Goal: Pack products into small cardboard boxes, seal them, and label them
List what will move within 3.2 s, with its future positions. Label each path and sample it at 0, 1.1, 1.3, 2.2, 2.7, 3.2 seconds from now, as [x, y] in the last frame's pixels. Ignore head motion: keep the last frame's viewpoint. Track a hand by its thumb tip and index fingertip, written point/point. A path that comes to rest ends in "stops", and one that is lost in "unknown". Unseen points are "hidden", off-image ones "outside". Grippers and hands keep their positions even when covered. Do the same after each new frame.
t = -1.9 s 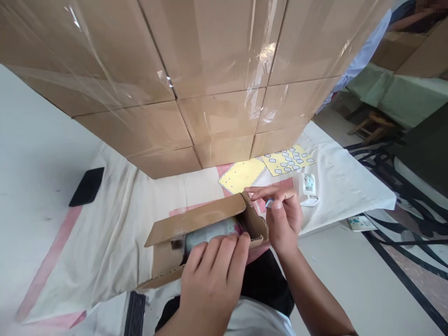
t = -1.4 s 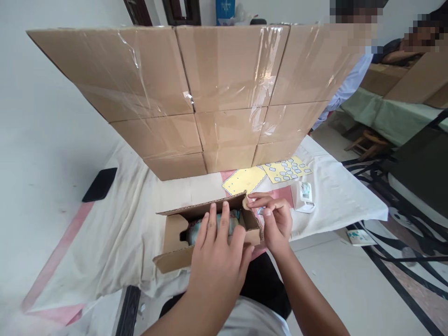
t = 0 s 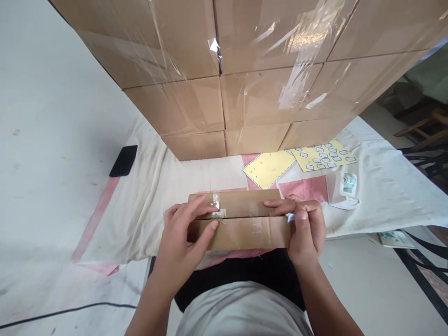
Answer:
small brown cardboard box: [239, 222] [239, 220] [239, 220] [236, 220] [230, 213] [217, 207]
small blue-edged label sticker: [290, 217] [289, 214] [289, 214] [281, 214] [294, 209] [281, 215]
left hand: [210, 220]/[208, 195] [213, 221]/[215, 208] [213, 217]/[220, 217] [218, 239]/[222, 231] [210, 233]/[214, 223] [206, 226]/[192, 224]
right hand: [300, 210]/[293, 216] [298, 207]/[291, 214] [297, 207]/[293, 215] [290, 211]/[285, 213] [291, 208]/[295, 208] [281, 220]/[284, 218]

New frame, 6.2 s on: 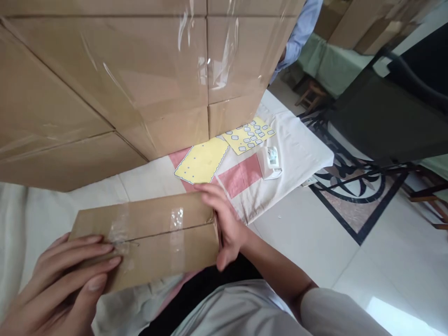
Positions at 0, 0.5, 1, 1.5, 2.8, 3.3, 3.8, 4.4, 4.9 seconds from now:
small brown cardboard box: [147, 241] [250, 233] hidden hidden hidden hidden hidden hidden hidden
small brown cardboard box: hidden hidden hidden hidden outside hidden [121, 203] hidden [133, 212]
green and white drink carton: hidden hidden hidden hidden hidden hidden outside hidden [90, 208]
right hand: [216, 271]/[201, 194] [296, 278]/[296, 229] unknown

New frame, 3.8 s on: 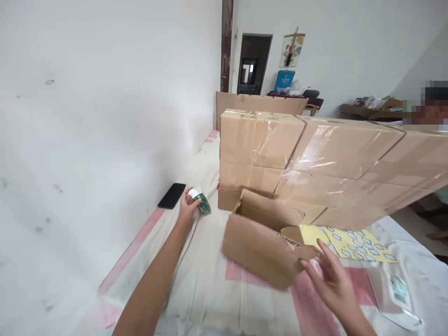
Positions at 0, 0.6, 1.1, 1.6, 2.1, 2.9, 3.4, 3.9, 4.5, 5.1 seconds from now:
small brown cardboard box: [266, 241] outside [271, 251] [274, 263] [265, 267] [253, 259] [252, 249] [259, 242] [254, 244] [254, 244]
green and white drink carton: [199, 201] [375, 313] [268, 237] [265, 245] [263, 253] stops
left hand: [201, 194]/[195, 188] outside/[352, 259] [244, 272]/[257, 266] [233, 273]/[252, 264] [244, 269]/[246, 254] [243, 246]/[242, 235] [262, 269]/[261, 237] [304, 279]/[309, 262] [404, 325]/[396, 271] [401, 319]/[394, 271]
right hand: [301, 261]/[308, 240] [339, 328]/[343, 265] [279, 254]/[271, 235] unknown

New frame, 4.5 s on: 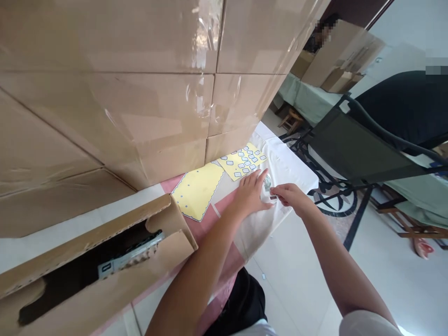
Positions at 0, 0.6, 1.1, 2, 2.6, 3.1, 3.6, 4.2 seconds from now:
left hand: [272, 203]/[267, 168] [270, 201]/[266, 170] [271, 202]/[266, 171] [272, 203]/[266, 171] [268, 197]/[265, 166] [272, 201]/[265, 167] [270, 193]/[264, 169] [263, 182]/[260, 190]
right hand: [268, 188]/[273, 196] [268, 189]/[271, 194] [270, 183]/[276, 195] [269, 183]/[276, 188] [263, 187]/[266, 188] [276, 188]/[290, 190] [261, 207]/[265, 213] [276, 175]/[280, 168]

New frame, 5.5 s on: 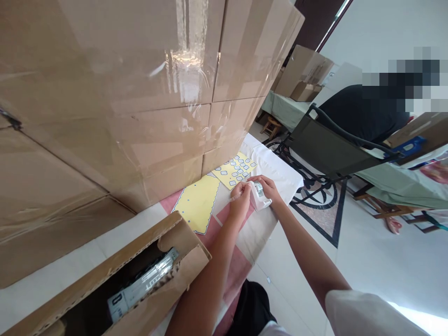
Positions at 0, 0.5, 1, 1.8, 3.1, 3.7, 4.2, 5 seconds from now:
left hand: [250, 183]/[248, 191] [247, 181]/[244, 192] [245, 178]/[243, 190] [242, 175]/[239, 187] [217, 176]/[217, 185] [216, 205]/[216, 210] [218, 235]/[228, 240] [261, 191]/[260, 197]
right hand: [256, 178]/[252, 182] [256, 178]/[252, 183] [257, 183]/[252, 182] [259, 185]/[253, 182] [258, 193]/[254, 183] stops

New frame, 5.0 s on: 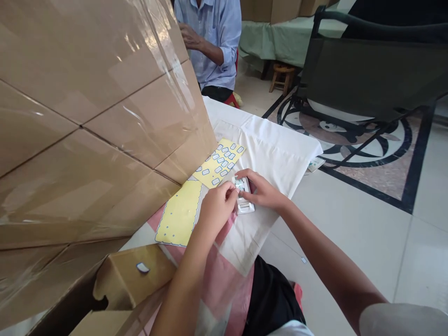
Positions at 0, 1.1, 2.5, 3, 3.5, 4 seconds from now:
thin white floss pick: hidden hidden [227, 190] [226, 190] [208, 227] [208, 227]
left hand: [237, 190]/[237, 198] [228, 190]/[225, 198] [216, 191]/[215, 199] [213, 191]/[211, 201] [187, 189]/[184, 197] [191, 208]/[190, 217]

